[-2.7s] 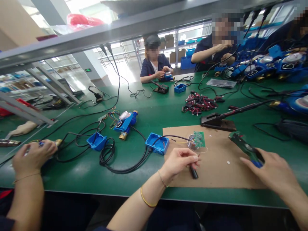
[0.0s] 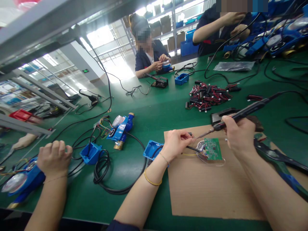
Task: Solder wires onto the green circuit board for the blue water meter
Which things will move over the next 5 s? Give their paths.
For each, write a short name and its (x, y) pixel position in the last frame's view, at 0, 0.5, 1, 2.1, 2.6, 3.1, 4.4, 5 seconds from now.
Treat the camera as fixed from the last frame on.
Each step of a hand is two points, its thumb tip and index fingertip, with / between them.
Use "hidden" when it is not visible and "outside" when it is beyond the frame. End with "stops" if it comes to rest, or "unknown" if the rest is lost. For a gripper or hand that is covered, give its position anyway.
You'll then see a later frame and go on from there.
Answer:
black soldering iron: (236, 117) (238, 117) (240, 116) (236, 117) (246, 151) (227, 146) (223, 143) (225, 144)
left hand: (194, 140)/(192, 142) (194, 140)/(192, 142) (193, 141)/(193, 141) (193, 141)/(192, 143) (187, 134)/(188, 134) (193, 143)/(194, 145) (195, 145)/(197, 147) (196, 142)/(198, 145)

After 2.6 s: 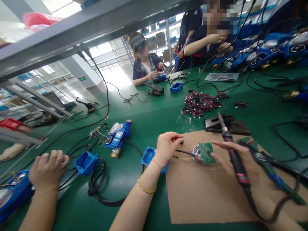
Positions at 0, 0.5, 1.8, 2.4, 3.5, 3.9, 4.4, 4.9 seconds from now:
black soldering iron: (233, 153) (217, 149) (216, 149) (217, 150) (239, 128) (237, 129) (233, 130) (231, 131)
left hand: (184, 139)/(184, 140) (189, 148)/(190, 150) (191, 150)/(193, 152) (192, 147)/(193, 150) (191, 149)/(192, 151) stops
right hand: (212, 152)/(221, 141) (203, 159)/(206, 142) (203, 159)/(205, 144) (204, 157)/(206, 144) (235, 122)/(236, 131) unknown

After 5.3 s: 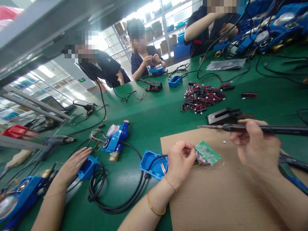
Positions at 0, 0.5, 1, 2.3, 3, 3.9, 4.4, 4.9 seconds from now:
black soldering iron: (250, 129) (220, 152) (221, 153) (220, 153) (220, 153) (222, 152) (223, 152) (234, 141)
small black battery with wire leads: hidden hidden (183, 149) (176, 148) hidden hidden hidden hidden
left hand: (193, 151)/(195, 153) (193, 150)/(194, 152) (181, 148)/(183, 150) (171, 133)/(170, 134) (195, 153)/(197, 153) unknown
right hand: (245, 123)/(241, 124) (207, 155)/(208, 145) (208, 154)/(208, 145) (206, 154)/(206, 144) (206, 154)/(206, 143) unknown

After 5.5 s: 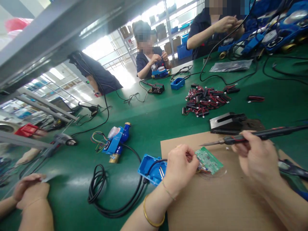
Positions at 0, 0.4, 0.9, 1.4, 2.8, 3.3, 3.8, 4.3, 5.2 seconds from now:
black soldering iron: (250, 137) (245, 137) (241, 138) (240, 138) hidden (254, 112) stops
right hand: (238, 131)/(250, 145) (234, 133)/(244, 143) (231, 133)/(241, 143) (228, 133)/(239, 142) unknown

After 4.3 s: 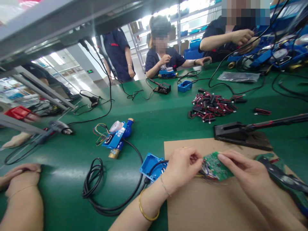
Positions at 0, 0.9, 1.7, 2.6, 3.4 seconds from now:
left hand: (201, 161)/(202, 164) (203, 162)/(204, 165) (232, 190)/(216, 191) (233, 189)/(217, 189) (201, 159)/(202, 161)
right hand: (219, 158)/(217, 160) (218, 157)/(216, 161) (226, 161)/(223, 163) (220, 162)/(217, 165) (217, 157)/(210, 157)

